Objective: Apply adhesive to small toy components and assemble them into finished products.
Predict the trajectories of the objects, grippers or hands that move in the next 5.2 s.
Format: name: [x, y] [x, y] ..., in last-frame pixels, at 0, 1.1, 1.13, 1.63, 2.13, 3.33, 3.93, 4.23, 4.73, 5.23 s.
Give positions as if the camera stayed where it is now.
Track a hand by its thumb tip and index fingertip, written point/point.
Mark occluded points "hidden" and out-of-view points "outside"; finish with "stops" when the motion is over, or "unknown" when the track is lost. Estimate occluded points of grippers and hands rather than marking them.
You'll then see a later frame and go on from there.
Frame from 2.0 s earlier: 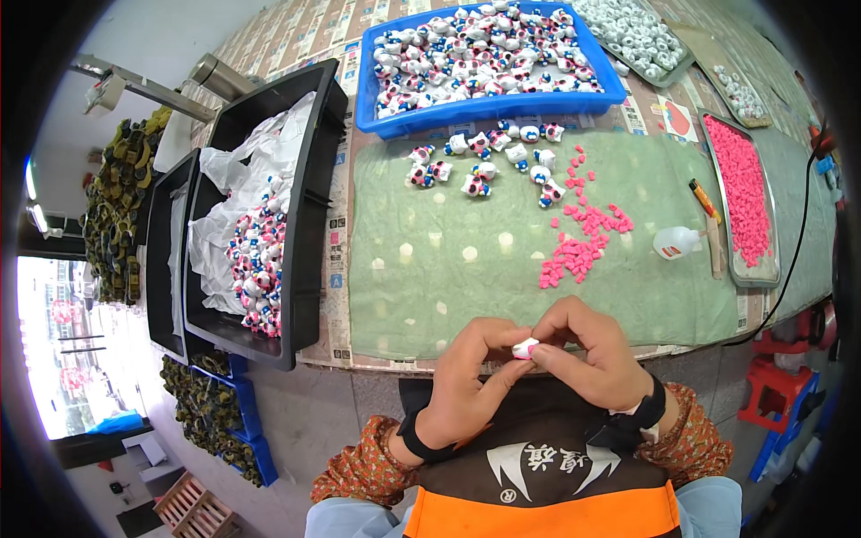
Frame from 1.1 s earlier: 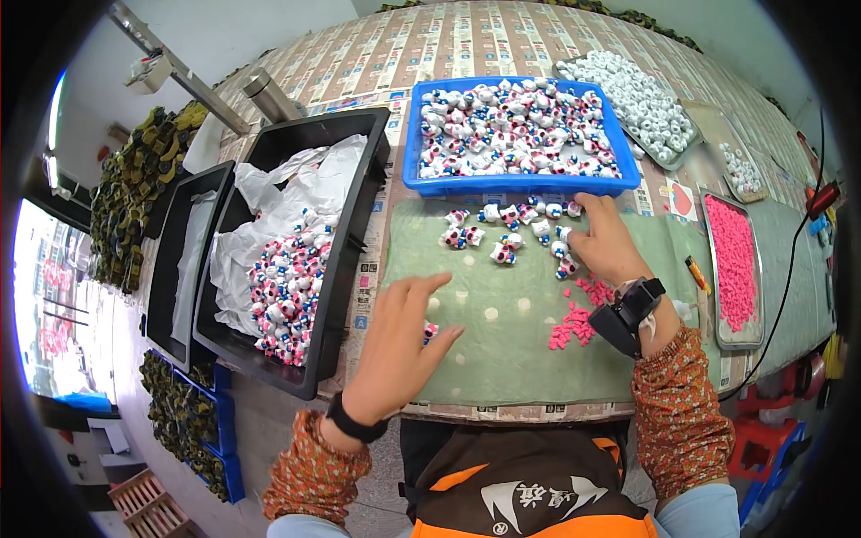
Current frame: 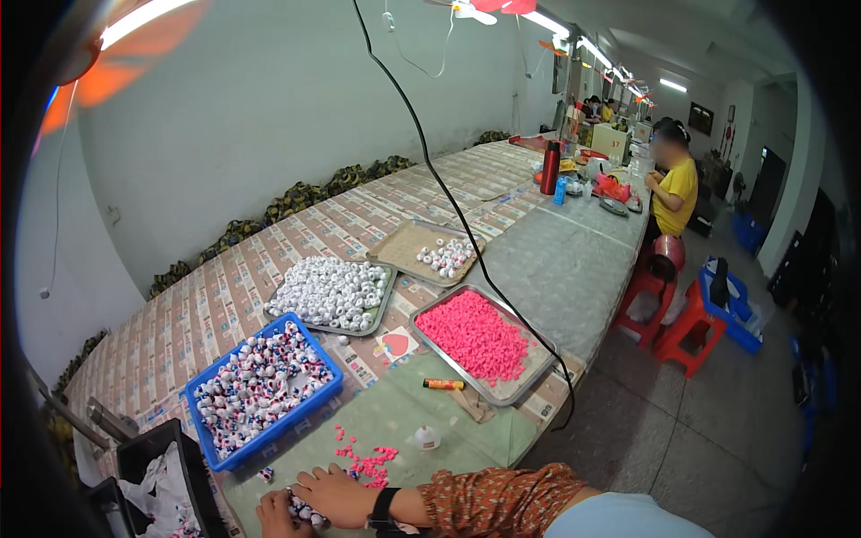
small translucent glue bottle: [426, 438] [426, 438] [426, 438] [426, 438] [426, 438] [436, 483] outside outside outside outside
white cat figurine with sunglasses: hidden hidden hidden hidden hidden [332, 523] outside outside outside outside
left hand: [303, 519]/[288, 489] outside outside unknown
right hand: [329, 506]/[298, 486] [488, 440]/[484, 418] [488, 438]/[487, 412] [463, 448]/[461, 405] [445, 441]/[447, 414] [447, 484]/[436, 464] outside/[378, 536] outside/[383, 536] outside/[410, 537] outside

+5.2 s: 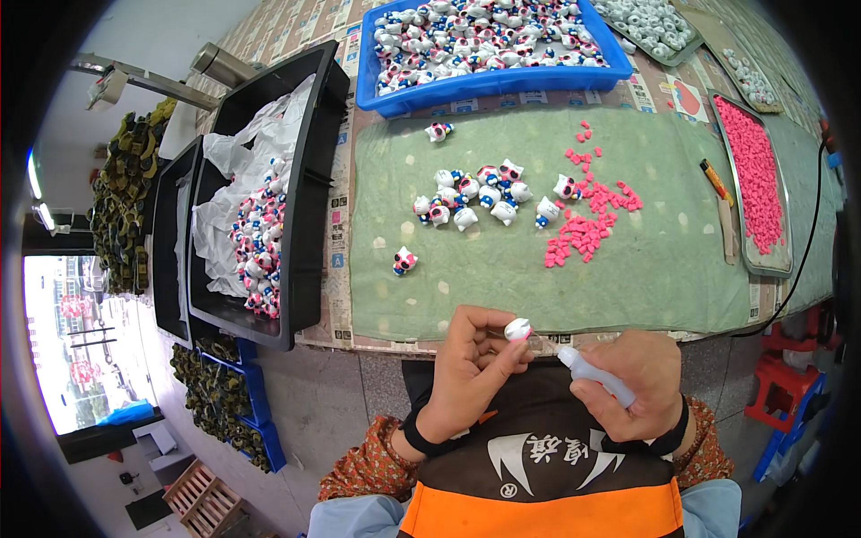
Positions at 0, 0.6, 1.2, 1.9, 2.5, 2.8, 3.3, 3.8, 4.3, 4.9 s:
small translucent glue bottle: [600, 378] [600, 375] [705, 220] stops
white cat figurine with sunglasses: [518, 330] [522, 335] [528, 329] [537, 328] [534, 317] [540, 323] [541, 332] [539, 331] [530, 334] [418, 268]
tiny pink plastic bow: hidden hidden hidden [634, 206] [585, 303] [550, 329] [546, 336] [546, 334] hidden hidden
left hand: [519, 345]/[504, 319] [522, 351]/[508, 325] [527, 340]/[523, 314] [535, 343]/[532, 313] [534, 332]/[529, 305] [540, 341]/[533, 308] [537, 348]/[535, 318] [536, 349]/[534, 319] [527, 348]/[528, 322] [425, 278]/[417, 244]
right hand: [575, 386]/[586, 354] [573, 382]/[583, 350] [699, 229]/[713, 184] [639, 211]/[648, 206] [595, 304]/[594, 295] [560, 336]/[563, 322] [560, 333]/[564, 319] [557, 331]/[558, 324] [541, 337]/[548, 329] [693, 272]/[693, 259]

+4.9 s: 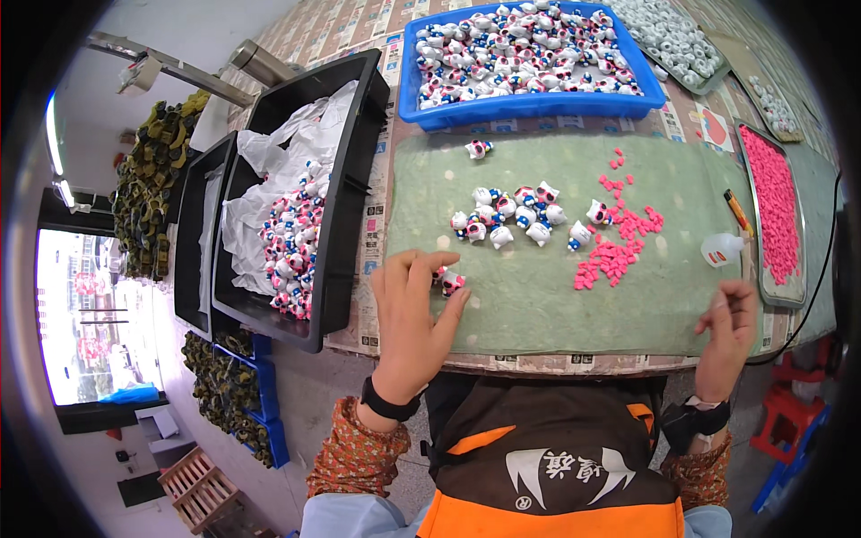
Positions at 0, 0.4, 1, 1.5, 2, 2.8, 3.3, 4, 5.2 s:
small translucent glue bottle: [721, 249] [720, 249] [685, 338] [637, 404] [624, 402] [719, 252] stops
white cat figurine with sunglasses: hidden hidden [537, 329] [546, 353] [552, 360] [559, 345] [565, 349] [559, 344] [570, 350]
tiny pink plastic bow: hidden hidden hidden hidden hidden hidden [653, 229] [611, 333] [577, 352]
left hand: [458, 292]/[453, 259] [499, 249]/[507, 228] [536, 331]/[543, 308] [549, 372]/[546, 338] [555, 375]/[552, 343] [555, 361]/[563, 325] stops
right hand: [710, 301]/[712, 288] [719, 258]/[732, 232] [665, 354]/[677, 302] [610, 413]/[625, 382] [601, 410]/[613, 381] [713, 258]/[729, 219] [660, 238]/[666, 230] [616, 336]/[617, 327] [587, 361]/[591, 350]

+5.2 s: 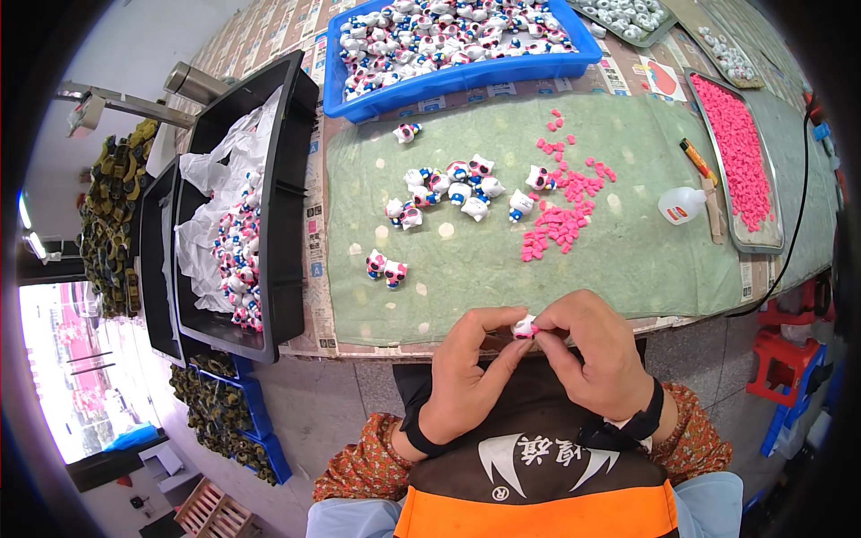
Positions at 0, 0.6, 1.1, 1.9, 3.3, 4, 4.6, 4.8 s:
small translucent glue bottle: [681, 204] [681, 204] [681, 204] [681, 204] [677, 207] [643, 348] [592, 383] [592, 382]
white cat figurine with sunglasses: [525, 327] [529, 331] [525, 335] [519, 336] [414, 276] stops
white cat figurine with sunglasses: hidden hidden hidden hidden hidden [494, 321] [506, 336] [508, 337]
right hand: [548, 335]/[547, 324] [548, 330]/[552, 317] [542, 339]/[539, 325] [527, 337]/[535, 329] [674, 220]/[685, 192] [625, 371]/[642, 313] [577, 388]/[582, 358] [575, 386]/[581, 357]

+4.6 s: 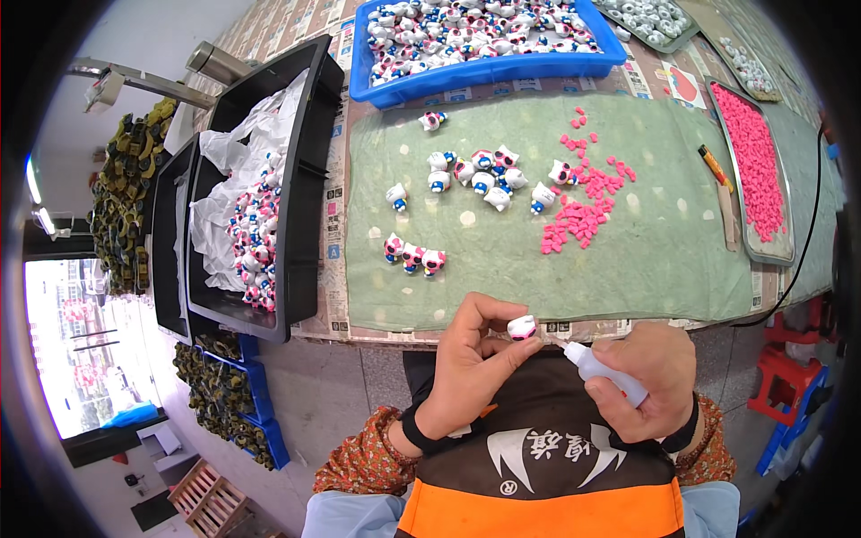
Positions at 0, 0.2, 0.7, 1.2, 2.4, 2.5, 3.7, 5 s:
small translucent glue bottle: [608, 375] [608, 375] [615, 363] [700, 207] [692, 204] stops
white cat figurine with sunglasses: [522, 327] [524, 329] [524, 328] [521, 309] [524, 309] [524, 309] [526, 308] [544, 315]
tiny pink plastic bow: hidden hidden hidden hidden [618, 243] [618, 243] [604, 242] [553, 317]
left hand: [533, 341]/[519, 309] [534, 345]/[518, 313] [534, 344]/[520, 313] [522, 322]/[527, 288] [521, 326]/[525, 289] [522, 325]/[524, 289] [522, 324]/[523, 289] [539, 332]/[536, 299]
right hand: [590, 382]/[599, 351] [589, 380]/[598, 349] [596, 369]/[607, 330] [697, 215]/[707, 172] [640, 247]/[641, 238] [637, 249]/[639, 240] [623, 254]/[624, 245] [565, 321]/[574, 310]

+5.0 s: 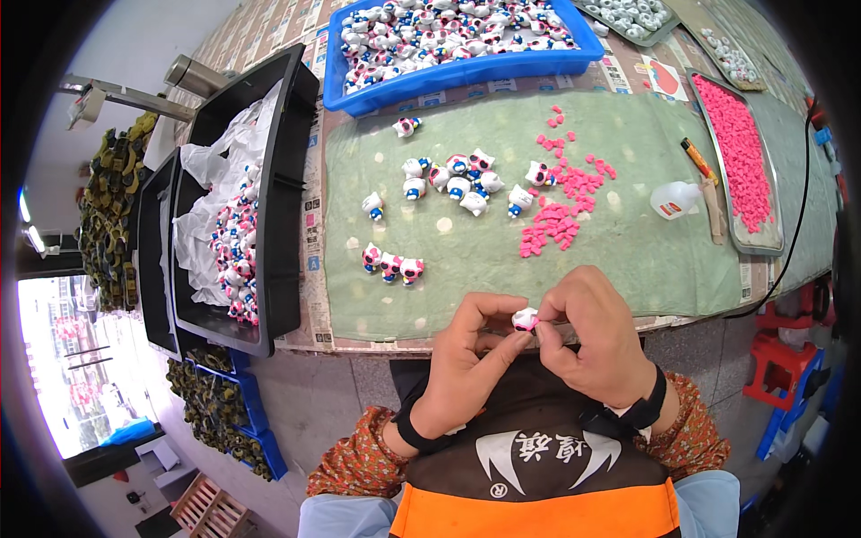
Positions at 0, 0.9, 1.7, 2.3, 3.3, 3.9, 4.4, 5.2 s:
small translucent glue bottle: [674, 199] [674, 199] [674, 199] [674, 199] [672, 202] [619, 349] [587, 377] [643, 313]
white cat figurine with sunglasses: [525, 320] [529, 323] [525, 332] [426, 280] hidden [426, 280] stops
white cat figurine with sunglasses: [373, 206] [373, 206] [373, 206] [373, 206] [418, 278] [492, 320] [495, 329] [498, 329]
left hand: [521, 337]/[517, 303] [523, 339]/[523, 306] [519, 347]/[520, 318] [422, 292]/[418, 265] [431, 295]/[419, 258] [501, 339]/[490, 303] [505, 346]/[493, 312] [506, 348]/[501, 312]
right hand: [548, 325]/[555, 314] [551, 319]/[551, 312] [534, 330]/[544, 328] [627, 281]/[625, 271] [668, 215]/[677, 189] [601, 366]/[617, 311] [565, 386]/[577, 355] [633, 323]/[642, 278]

